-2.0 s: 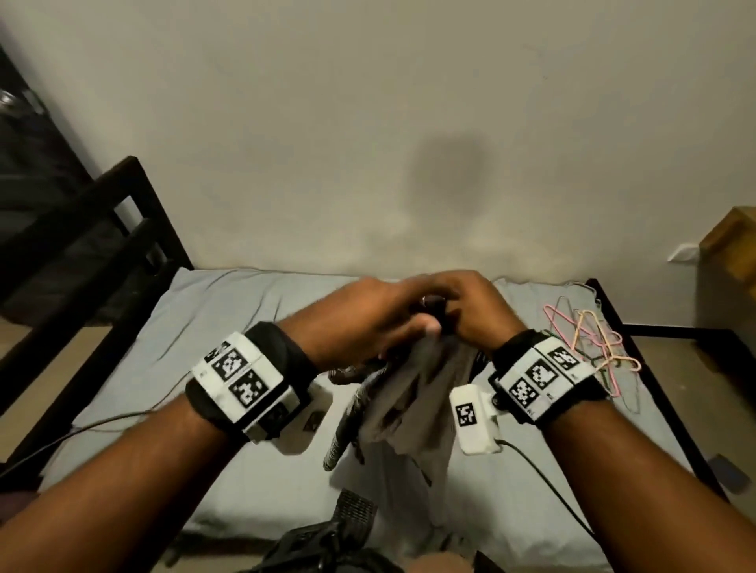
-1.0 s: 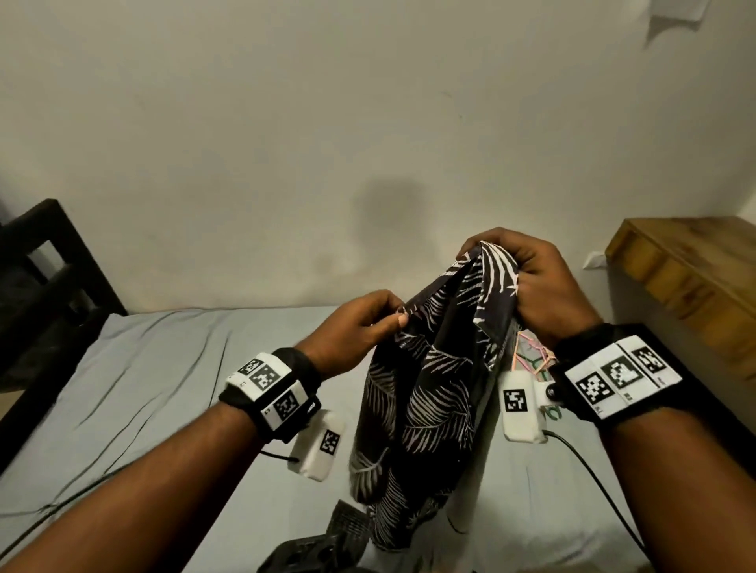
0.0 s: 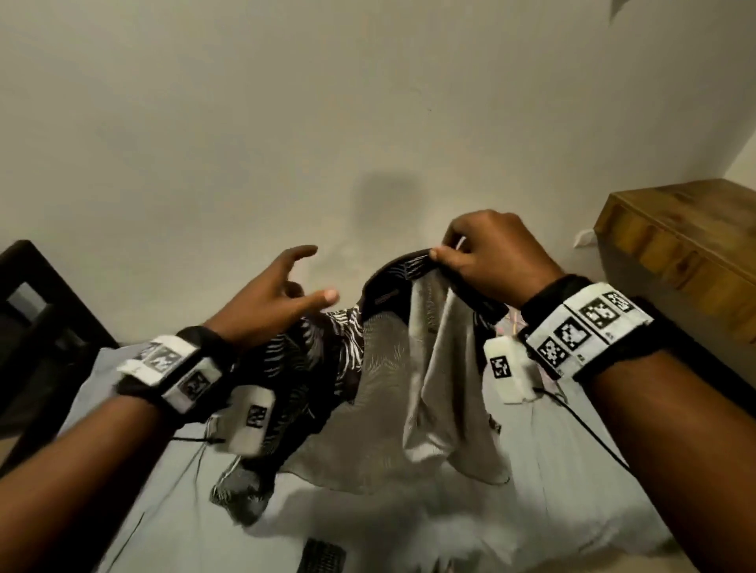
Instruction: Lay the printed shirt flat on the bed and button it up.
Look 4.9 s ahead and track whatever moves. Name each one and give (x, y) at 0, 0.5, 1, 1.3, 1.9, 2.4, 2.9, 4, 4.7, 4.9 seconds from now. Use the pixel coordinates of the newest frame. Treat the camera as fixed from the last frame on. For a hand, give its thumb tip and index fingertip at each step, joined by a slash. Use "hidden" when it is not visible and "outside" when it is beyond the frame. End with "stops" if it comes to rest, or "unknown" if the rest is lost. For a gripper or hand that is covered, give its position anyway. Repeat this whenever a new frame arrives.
black leaf-print shirt: (372, 384) (349, 372) (257, 382) (271, 378) (310, 339) (342, 338) (368, 331) (347, 418) (327, 450) (327, 479)
left hand: (339, 292)/(326, 249) (310, 252)/(320, 233) (197, 264)/(202, 235) (98, 321)/(103, 305) (110, 287)/(108, 287) (122, 270)/(142, 260) (151, 298)/(151, 287) (109, 372)/(122, 352) (108, 383)/(100, 372) (100, 417)/(102, 414)
right hand: (432, 249)/(443, 256) (414, 269)/(406, 272) (308, 294)/(308, 291) (403, 231)/(396, 233) (455, 212)/(457, 215) (471, 223)/(488, 226) (478, 205)/(510, 229) (483, 276)/(528, 310) (496, 297)/(543, 340) (505, 330)/(553, 377)

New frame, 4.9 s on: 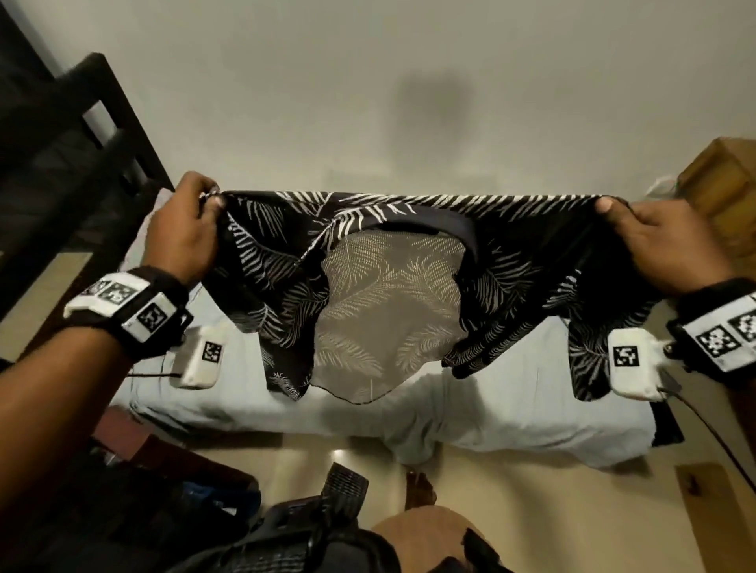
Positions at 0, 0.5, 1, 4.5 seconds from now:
black leaf-print shirt: (402, 289) (391, 369) (383, 291) (361, 310)
left hand: (220, 197)/(219, 197) (204, 322)/(204, 319) (283, 234)/(274, 230) (321, 386)/(314, 384)
right hand: (599, 198)/(631, 247) (582, 294)/(580, 327) (466, 211)/(478, 245) (368, 267)/(368, 256)

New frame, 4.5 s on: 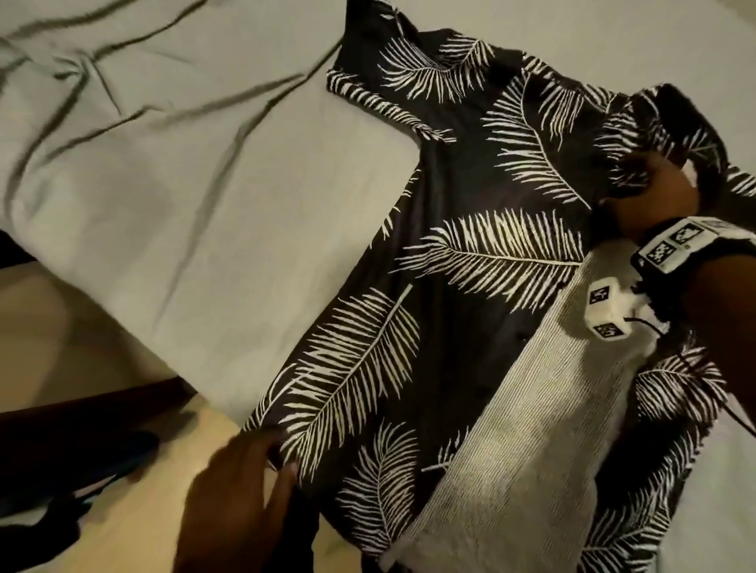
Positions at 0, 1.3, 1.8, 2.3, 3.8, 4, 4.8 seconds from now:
black leaf-print shirt: (508, 319) hidden hidden (504, 203) (466, 264) (500, 273) (513, 342)

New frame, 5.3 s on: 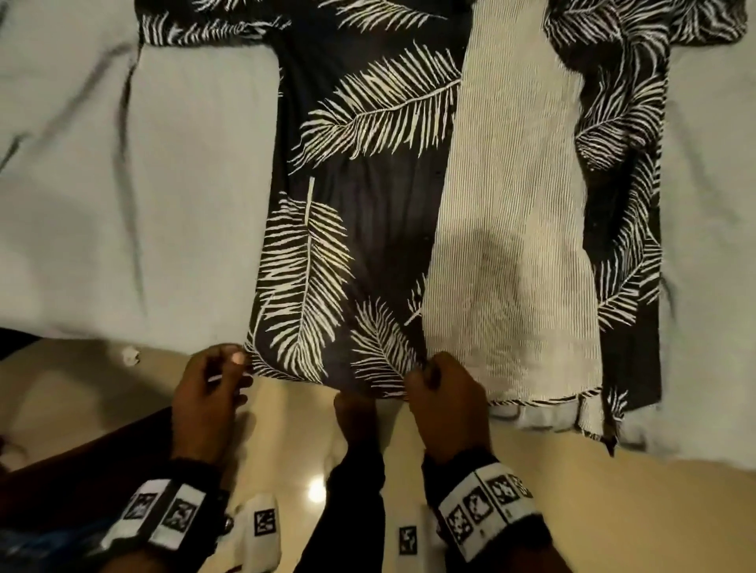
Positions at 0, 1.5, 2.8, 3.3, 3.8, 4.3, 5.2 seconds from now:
black leaf-print shirt: (455, 177) (457, 179) hidden hidden hidden (536, 124) (488, 156)
left hand: (235, 353)/(237, 349) (237, 363)/(241, 374) unknown
right hand: (413, 369)/(423, 385) (394, 370)/(414, 397) unknown

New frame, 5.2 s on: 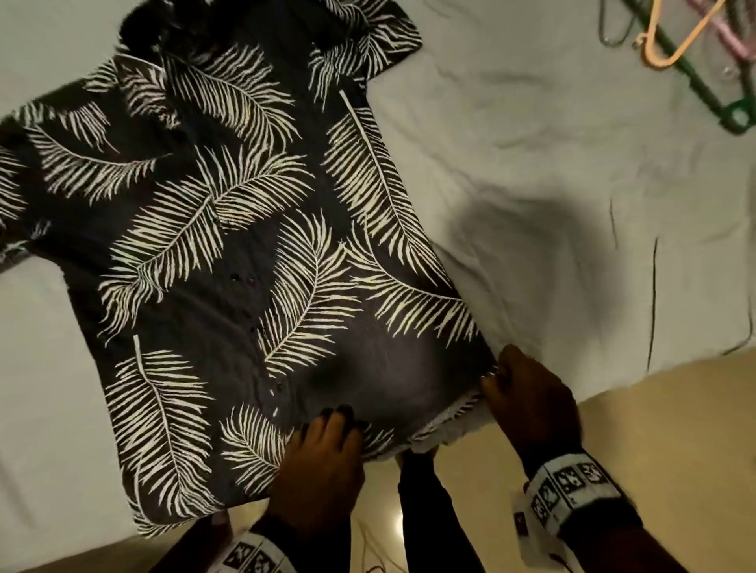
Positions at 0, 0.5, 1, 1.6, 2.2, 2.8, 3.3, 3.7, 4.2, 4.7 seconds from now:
black leaf-print shirt: (254, 254) (249, 255) (228, 246) (242, 232) (246, 210) (243, 208) (251, 194) (254, 201) (260, 199) (295, 143)
left hand: (356, 468)/(353, 442) (336, 477)/(341, 468) (290, 382)/(282, 395) (262, 161)/(226, 106) (341, 126)/(312, 56) (347, 150)/(315, 60) (334, 44)/(319, 41) (315, 8)/outside (315, 2)/outside (414, 144)/(369, 107)
right hand: (489, 377)/(504, 379) (499, 387)/(518, 400) (468, 339)/(504, 352) (415, 22)/(424, 29) (467, 19)/(481, 30) outside outside outside (494, 43)/(500, 37) (516, 56)/(520, 45)

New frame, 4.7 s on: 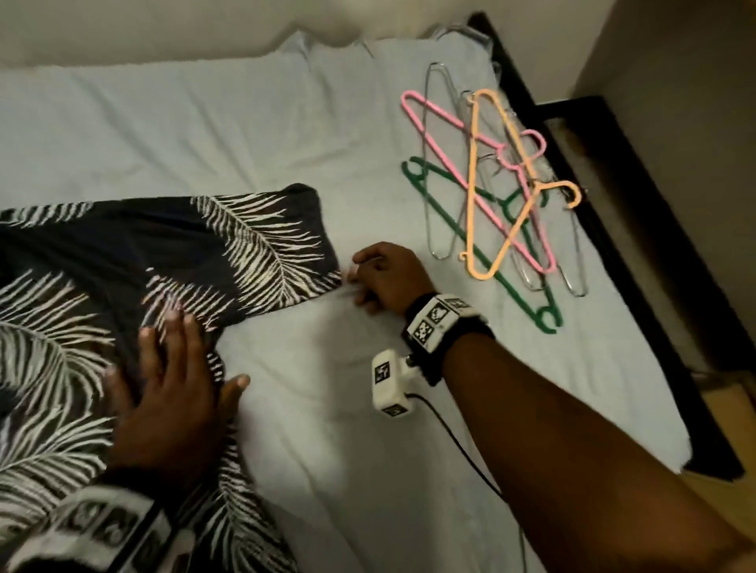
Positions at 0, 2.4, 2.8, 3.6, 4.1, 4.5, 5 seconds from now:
black leaf-print shirt: (83, 378) (20, 496) (17, 476) (19, 466) outside outside (0, 475)
silver wire hanger: (451, 162) (33, 187) outside outside outside outside outside
left hand: (246, 376)/(193, 326) outside outside outside outside outside outside
right hand: (355, 273)/(357, 263) (28, 144)/(101, 158) (32, 193)/(26, 206) outside outside (10, 255)/outside outside

